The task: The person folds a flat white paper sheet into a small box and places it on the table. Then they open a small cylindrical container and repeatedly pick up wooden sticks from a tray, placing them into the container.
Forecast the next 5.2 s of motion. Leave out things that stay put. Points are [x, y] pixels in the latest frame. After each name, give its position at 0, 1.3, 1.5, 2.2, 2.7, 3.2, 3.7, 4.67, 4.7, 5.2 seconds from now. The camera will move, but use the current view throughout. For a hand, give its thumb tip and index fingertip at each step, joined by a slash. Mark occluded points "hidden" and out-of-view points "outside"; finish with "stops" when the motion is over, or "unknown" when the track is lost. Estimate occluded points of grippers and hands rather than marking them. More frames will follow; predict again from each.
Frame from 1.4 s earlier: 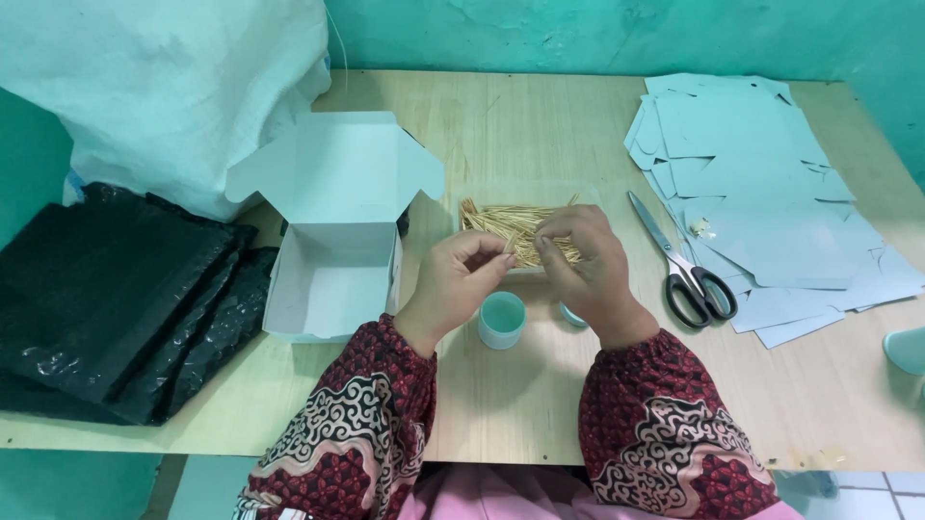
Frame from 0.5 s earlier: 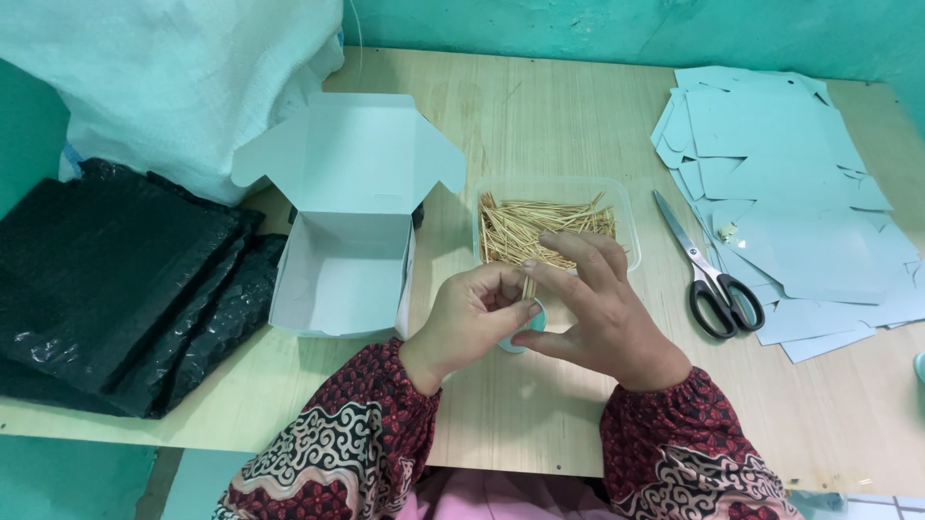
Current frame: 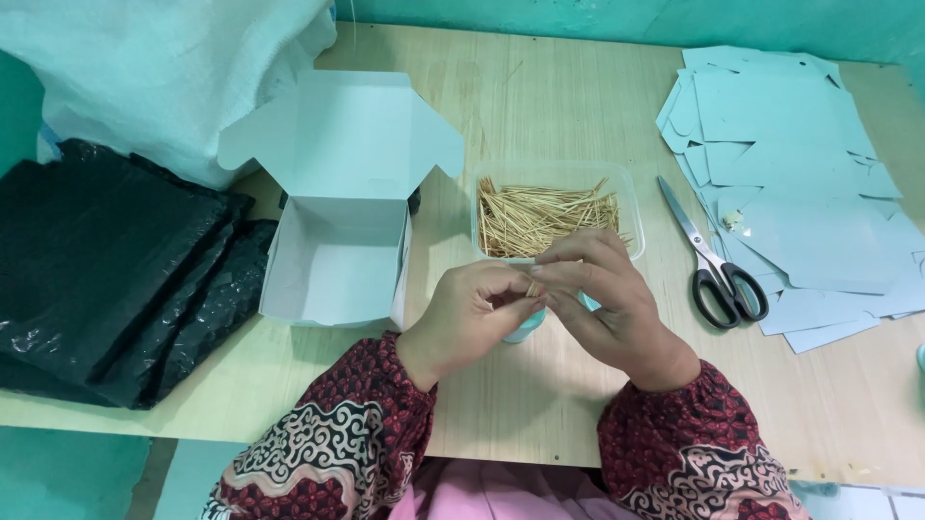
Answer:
small bunch of wooden toothpicks: [532, 290] hidden hidden [503, 330] [503, 330] [503, 330] [503, 330] [503, 330] [503, 330] hidden
small bunch of wooden toothpicks: hidden hidden hidden hidden hidden hidden hidden [527, 230] [527, 231] [554, 249]
left hand: [546, 299]/[544, 298] [514, 343]/[537, 257] [511, 345]/[536, 260] [531, 217]/[522, 218] [499, 213]/[498, 226] [498, 216]/[499, 229] [518, 197]/[514, 210] [535, 227]/[544, 227] [535, 228]/[544, 227] [566, 254]/[573, 239]
right hand: [542, 292]/[533, 274] [511, 298]/[521, 297] [513, 302]/[519, 297] [561, 208]/[555, 205] [549, 212]/[557, 209] [548, 211]/[554, 210] [565, 216]/[568, 213] [579, 245]/[575, 251] [583, 244]/[580, 252] [562, 257]/[563, 265]

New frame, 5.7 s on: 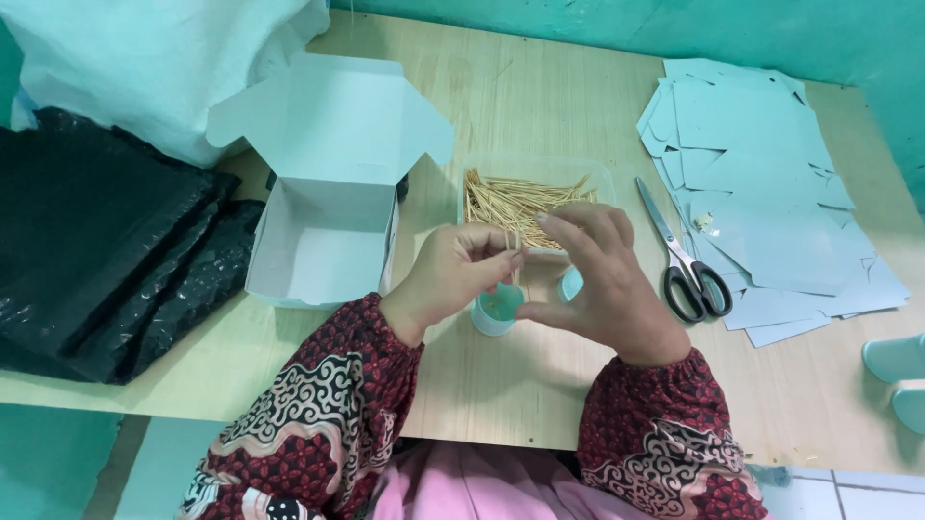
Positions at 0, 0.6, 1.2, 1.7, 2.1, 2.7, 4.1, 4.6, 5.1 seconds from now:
small bunch of wooden toothpicks: [513, 256] [520, 265] [522, 268] [523, 272] [505, 285] [498, 295] [497, 309] stops
left hand: [520, 257]/[525, 255] [523, 275]/[529, 275] [524, 274]/[525, 280] [518, 275]/[524, 279] [504, 283]/[512, 285] [485, 283]/[499, 274] [490, 253]/[500, 251] stops
right hand: [514, 302]/[534, 216] [508, 307]/[514, 236] [527, 266]/[526, 250] [523, 270]/[527, 259] [515, 282]/[512, 274] [502, 283]/[495, 271] [541, 325]/[548, 333] [549, 315]/[555, 327] [544, 313]/[550, 330]

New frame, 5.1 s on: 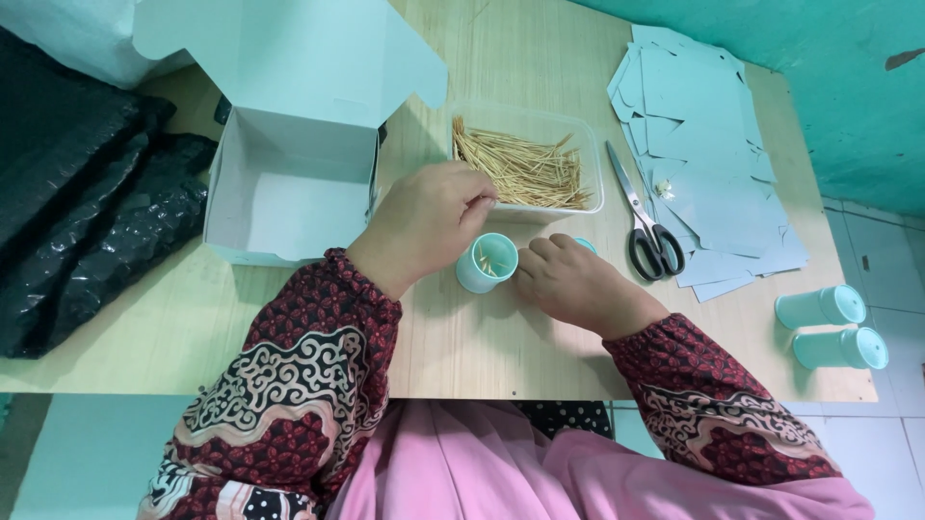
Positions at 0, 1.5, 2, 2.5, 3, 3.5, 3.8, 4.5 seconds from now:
small bunch of wooden toothpicks: hidden hidden hidden [575, 123] [562, 138] [557, 143] [545, 134] [560, 143]
left hand: [489, 200]/[495, 201] [521, 131]/[531, 126] [528, 148]/[539, 125] [546, 141]/[544, 145] [555, 132]/[561, 123] [558, 133]/[562, 124] [539, 117]/[548, 111] [554, 159]/[562, 145]
right hand: [532, 268]/[538, 285] [533, 169]/[533, 164] [559, 162]/[556, 161] [590, 148]/[588, 150] [563, 152]/[565, 153] [555, 157]/[557, 157] [562, 151]/[560, 153] [562, 150]/[566, 142]

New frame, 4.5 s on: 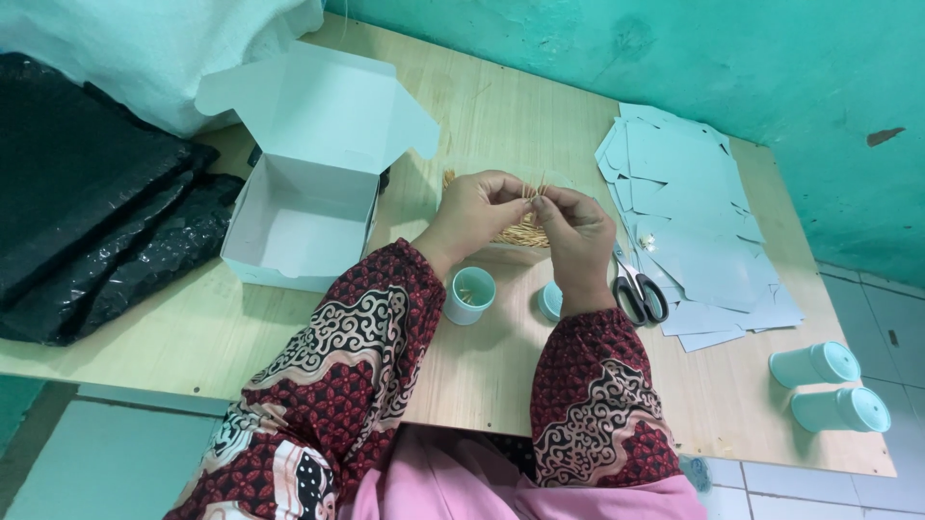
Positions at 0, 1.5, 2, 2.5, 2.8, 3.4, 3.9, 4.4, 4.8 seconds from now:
small bunch of wooden toothpicks: [532, 194] [526, 189] [524, 188] [522, 189] [523, 191] [524, 204] [500, 255] [486, 271] [469, 290]
left hand: [527, 206]/[534, 195] [525, 200]/[534, 197] [521, 199]/[529, 199] [521, 201]/[526, 203] [520, 202]/[521, 208] [522, 212]/[523, 210] [499, 261]/[511, 259] [481, 274]/[496, 274] [453, 258]/[478, 267]
right hand: [534, 200]/[537, 193] [526, 211]/[534, 210] [521, 207]/[534, 217] [516, 208]/[533, 231] [491, 243]/[538, 170] [489, 240]/[532, 177] [507, 258]/[511, 246] [497, 263]/[502, 260] [482, 270]/[486, 268]

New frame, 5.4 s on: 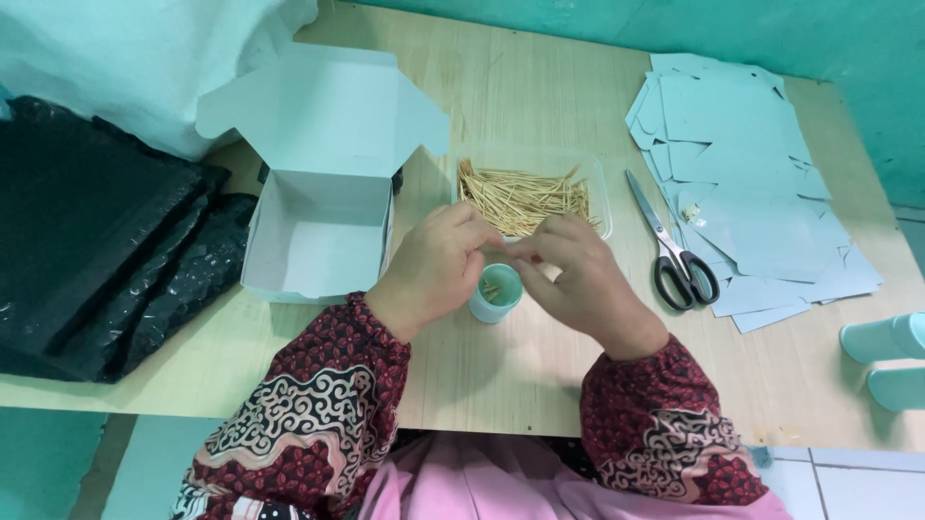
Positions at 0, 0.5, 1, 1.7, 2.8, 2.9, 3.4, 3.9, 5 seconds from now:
small bunch of wooden toothpicks: hidden hidden hidden hidden [541, 180] [539, 179] [546, 189] [544, 199] [511, 270]
left hand: [470, 245]/[502, 246] [488, 184]/[512, 179] [488, 179]/[515, 177] [489, 175]/[513, 173] [540, 171]/[549, 167] [536, 169]/[543, 166] [554, 194]/[556, 196] [554, 196]/[553, 197] [490, 268]/[515, 273]
right hand: [517, 264]/[506, 259] [515, 203]/[521, 202] [517, 217]/[519, 206] [539, 207]/[542, 198] [534, 198]/[544, 186] [535, 208]/[564, 166] [526, 239]/[556, 150] [521, 239]/[556, 154] [519, 264]/[519, 261]

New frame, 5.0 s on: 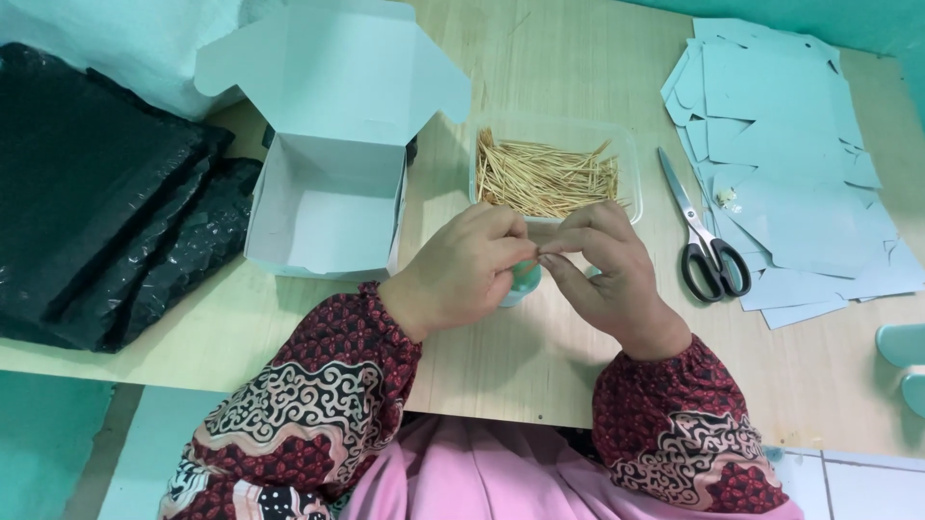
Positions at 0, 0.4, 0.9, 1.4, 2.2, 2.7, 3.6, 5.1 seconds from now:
small bunch of wooden toothpicks: [533, 257] [516, 267] [502, 276] hidden hidden hidden hidden hidden
left hand: [511, 253]/[537, 260] [498, 241]/[520, 255] [491, 233]/[517, 243] [521, 148]/[553, 159] [519, 152]/[546, 146] [532, 156]/[543, 147] [565, 150]/[566, 155] [557, 164]/[566, 156]
right hand: [543, 250]/[543, 247] [529, 250]/[529, 250] [522, 256]/[517, 246] [558, 170]/[559, 161] [542, 179]/[543, 176] [576, 171]/[580, 173] [573, 175]/[569, 179] [543, 222]/[590, 134]

